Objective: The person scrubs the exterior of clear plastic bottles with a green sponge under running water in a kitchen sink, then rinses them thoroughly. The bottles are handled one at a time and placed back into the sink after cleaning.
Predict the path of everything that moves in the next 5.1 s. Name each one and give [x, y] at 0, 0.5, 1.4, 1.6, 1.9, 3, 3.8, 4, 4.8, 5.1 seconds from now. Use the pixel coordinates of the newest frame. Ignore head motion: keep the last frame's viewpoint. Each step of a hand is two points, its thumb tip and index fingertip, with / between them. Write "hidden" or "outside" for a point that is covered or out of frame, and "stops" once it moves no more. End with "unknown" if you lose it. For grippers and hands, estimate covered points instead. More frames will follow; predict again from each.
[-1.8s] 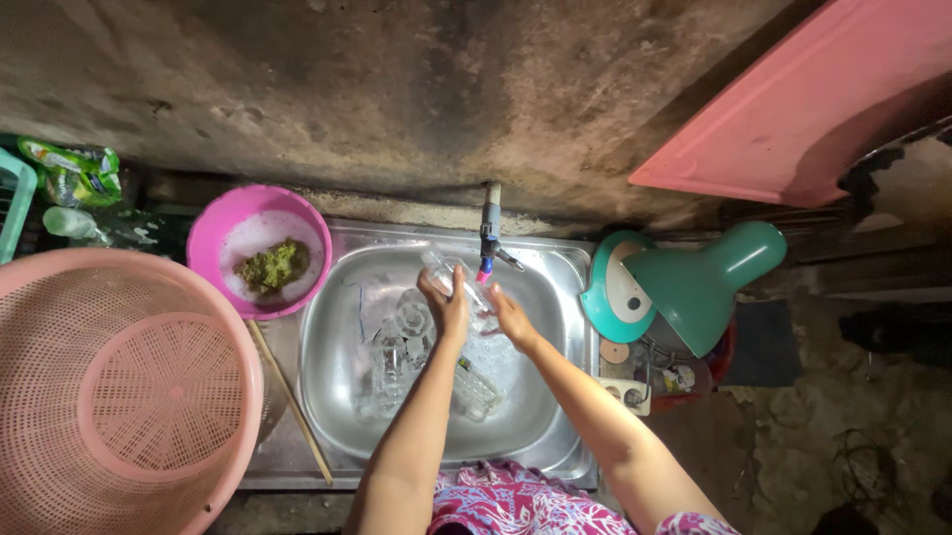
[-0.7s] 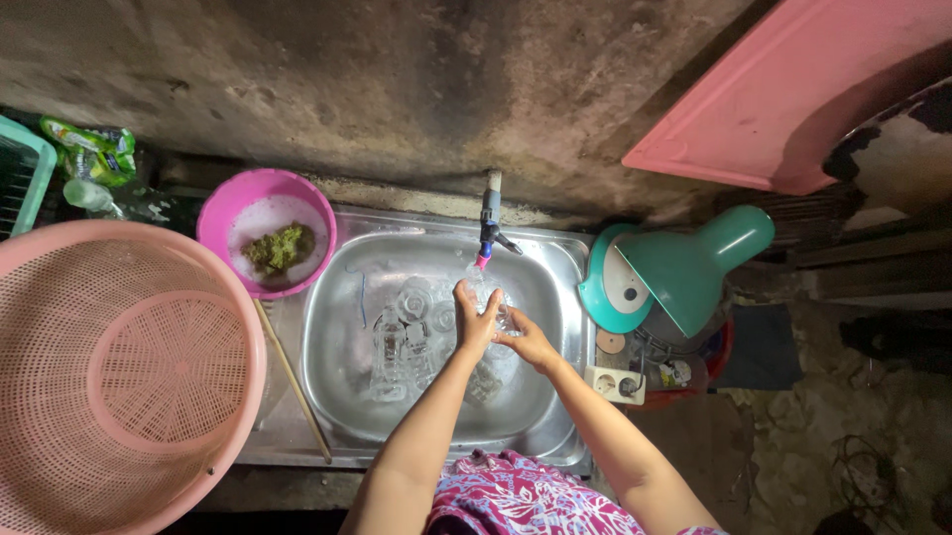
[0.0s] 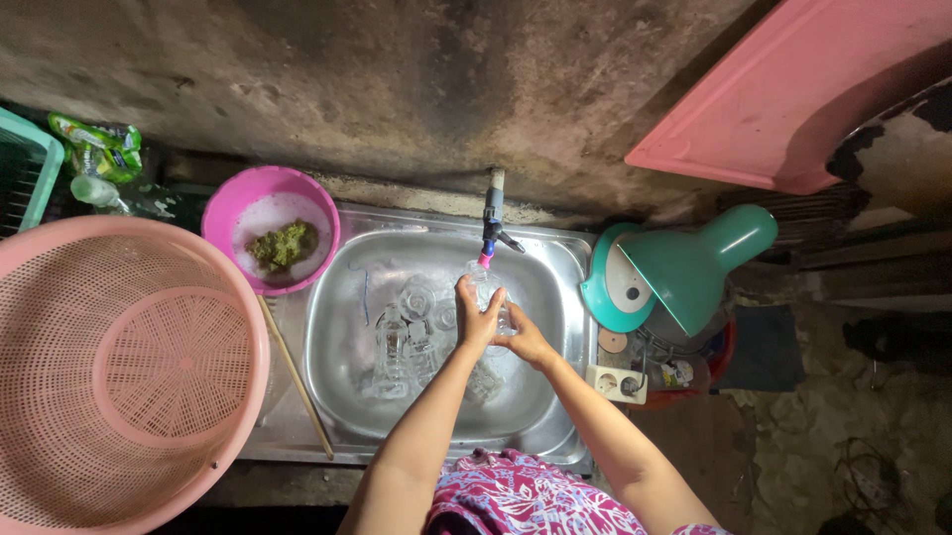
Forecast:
clear ribbed plastic bottle: [488, 299] [493, 305] [490, 305] [491, 305] [492, 303] [497, 306] [516, 329] [539, 345] [536, 344] [526, 344]
small clear plastic bottle: [416, 302] [416, 302] [374, 283] stops
small clear plastic bottle: [446, 315] [446, 315] [446, 315] [446, 315] [446, 315] [411, 282] stops
left hand: [502, 293]/[469, 274] [475, 291]/[455, 265] [387, 292]/[388, 286] [385, 291]/[386, 282] [428, 297]/[435, 275] [426, 283]/[426, 267] [505, 259]/[489, 261] [492, 255]/[478, 233] [494, 248]/[495, 238] [460, 251]/[462, 250]
right hand: [488, 341]/[503, 299] [484, 335]/[500, 296] [485, 333]/[500, 295] [484, 332]/[500, 294] [485, 331]/[502, 293] [491, 335]/[506, 298] [512, 364]/[527, 329] [539, 364]/[560, 329] [568, 318]/[513, 346] [549, 315]/[499, 346]

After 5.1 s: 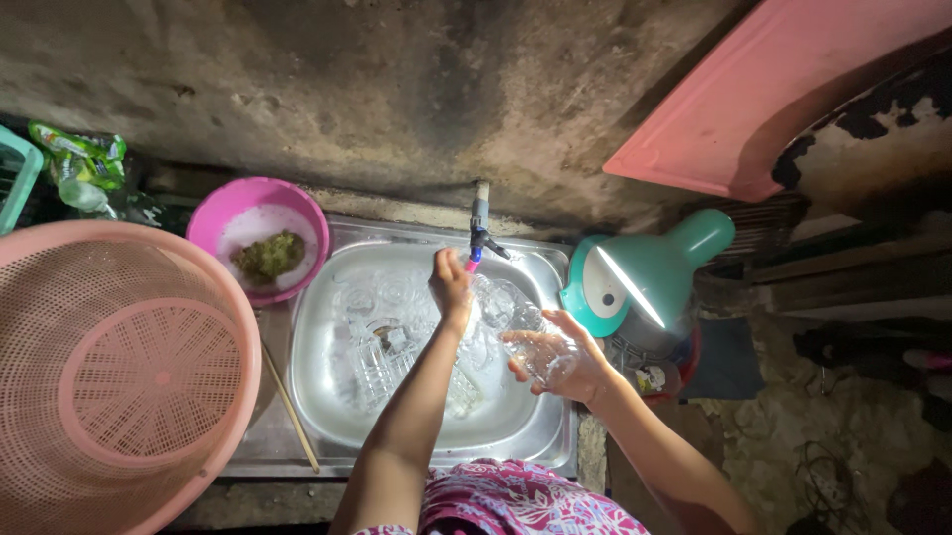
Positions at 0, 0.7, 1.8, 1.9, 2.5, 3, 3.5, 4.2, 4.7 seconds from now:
clear ribbed plastic bottle: [530, 337] [478, 309] [416, 239] [420, 241] [490, 295] [488, 323] [486, 307] [487, 271] [476, 278]
left hand: [454, 255]/[456, 253] [458, 263]/[463, 275] [395, 210]/[373, 219] [401, 214]/[380, 224] [458, 246]/[473, 260] [465, 261]/[471, 264] [466, 252]/[476, 265] [511, 288]/[474, 255] [497, 289]/[452, 259]
right hand: [551, 309]/[503, 340] [493, 294]/[486, 313] [455, 229]/[444, 240] [459, 236]/[451, 240] [501, 311]/[515, 295] [520, 319]/[505, 327] [513, 312]/[499, 318] [487, 257]/[493, 244] [473, 259]/[475, 250]

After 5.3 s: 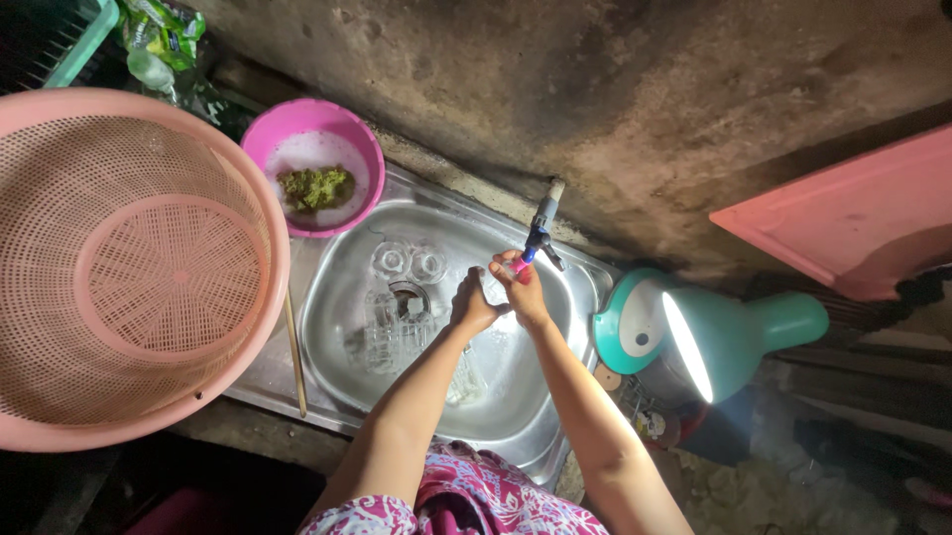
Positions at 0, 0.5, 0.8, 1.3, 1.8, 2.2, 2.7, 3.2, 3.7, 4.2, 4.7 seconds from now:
clear ribbed plastic bottle: [494, 288] [487, 285] [479, 274] [462, 246] [498, 291] [495, 314] [494, 312] [491, 314] [481, 307] [469, 325] [483, 324]
clear plastic bottle: [466, 377] [466, 377] [466, 377] [466, 377] [466, 377] [466, 377] [466, 377] [466, 377] [467, 352] hidden hidden
left hand: [512, 306]/[479, 269] [503, 280]/[485, 278] [488, 253]/[474, 274] [462, 228]/[423, 242] [477, 243]/[470, 263] [515, 276]/[506, 277] [517, 275]/[498, 260] [502, 313]/[474, 300] [485, 278]/[486, 293] [484, 293]/[473, 300] [500, 292]/[494, 305]
right hand: [493, 267]/[501, 260] [494, 267]/[509, 248] [495, 282]/[505, 265] [483, 260]/[492, 249] [497, 314]/[514, 293] [482, 360]/[502, 323] [481, 353]/[497, 317] [500, 334]/[507, 326] [481, 327]/[487, 313] [460, 335]/[474, 316] [448, 319]/[459, 288]

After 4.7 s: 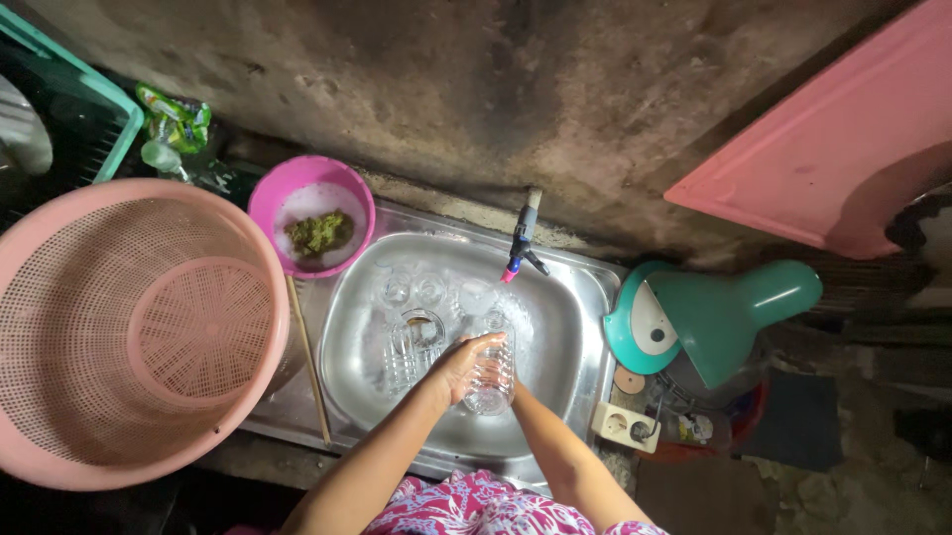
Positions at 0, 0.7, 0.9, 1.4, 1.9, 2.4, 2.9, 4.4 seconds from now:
clear ribbed plastic bottle: [489, 369] [475, 394] [468, 394] [470, 402] [420, 352] [273, 336] [200, 328] [239, 326]
clear plastic bottle: hidden [487, 293] [491, 309] [502, 309] [492, 334] [530, 330] [500, 294] [502, 335]
left hand: [502, 335]/[501, 346] [483, 346]/[484, 349] [474, 345]/[477, 347] [467, 347]/[472, 346] [456, 357]/[398, 302] [356, 318]/[260, 291] [225, 305]/[161, 315] [482, 301]/[488, 311]
right hand: [462, 357]/[472, 324] [480, 284]/[502, 263] [491, 317]/[502, 286] [492, 325]/[513, 290] [494, 310]/[505, 290] [531, 288]/[516, 298] [519, 273]/[501, 276] [503, 312]/[523, 299]

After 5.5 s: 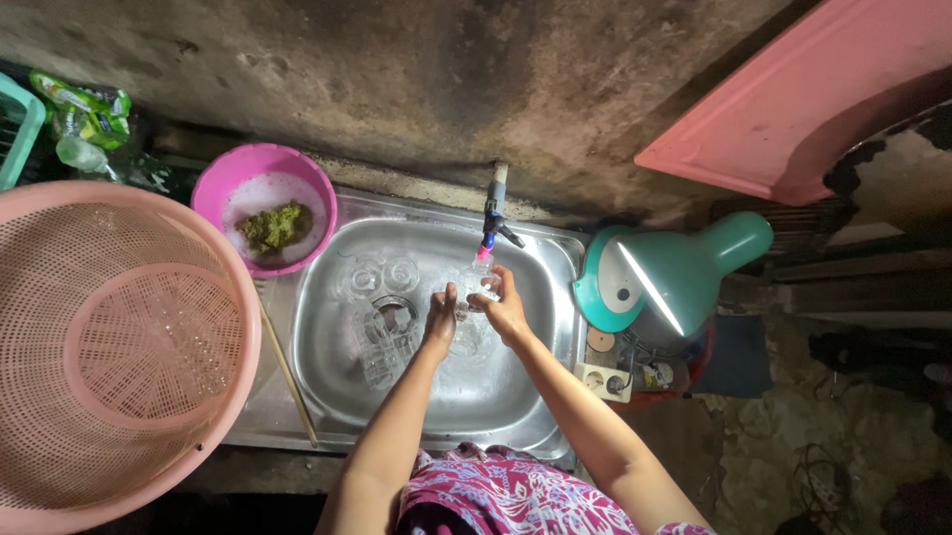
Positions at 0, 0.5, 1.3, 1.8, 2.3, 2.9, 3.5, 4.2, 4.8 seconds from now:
clear plastic bottle: [473, 308] [475, 304] [481, 286] [484, 274] [460, 278] [430, 220] [413, 220] [476, 296] [468, 297]
left hand: [450, 283]/[455, 297] [459, 296]/[463, 290] [460, 253]/[480, 287] [463, 267]/[480, 291] [427, 223]/[438, 238] [442, 212]/[408, 215] [426, 209]/[392, 215] [456, 241]/[464, 248] [484, 254]/[471, 258]
right hand: [469, 296]/[491, 267] [469, 292]/[492, 267] [466, 307]/[485, 271] [495, 295]/[513, 280] [480, 288]/[478, 280] [474, 224]/[459, 230] [459, 221]/[450, 222] [506, 302]/[494, 314] [453, 339]/[484, 298]

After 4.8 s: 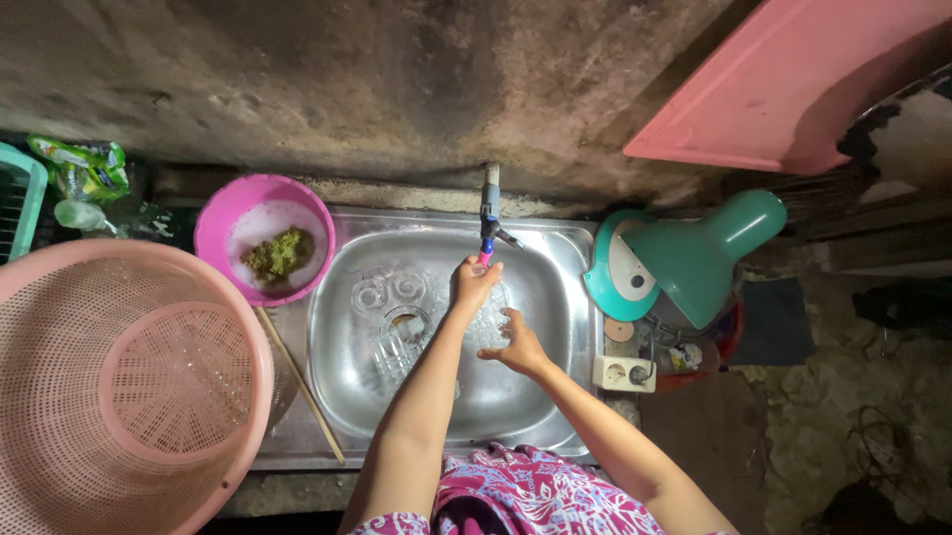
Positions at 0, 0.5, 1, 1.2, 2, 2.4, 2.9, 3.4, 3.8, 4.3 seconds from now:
clear plastic bottle: [489, 311] [488, 301] [487, 297] [489, 295] [491, 302] [497, 339] [489, 337] [494, 317] [476, 293] [486, 287]
left hand: [499, 265]/[488, 270] [509, 270]/[483, 255] [504, 307]/[459, 281] [499, 304]/[457, 280] [464, 286]/[467, 283] [436, 278]/[454, 285] [451, 283]/[465, 286] [453, 283]/[461, 279] [449, 275]/[463, 278] [483, 282]/[458, 269]
right hand: [479, 356]/[506, 309] [472, 348]/[499, 304] [471, 343]/[500, 301] [472, 344]/[499, 300] [483, 348]/[507, 306] [517, 383]/[518, 324] [499, 389]/[494, 327] [487, 367]/[495, 311] [507, 296]/[515, 295] [514, 295]/[511, 299]

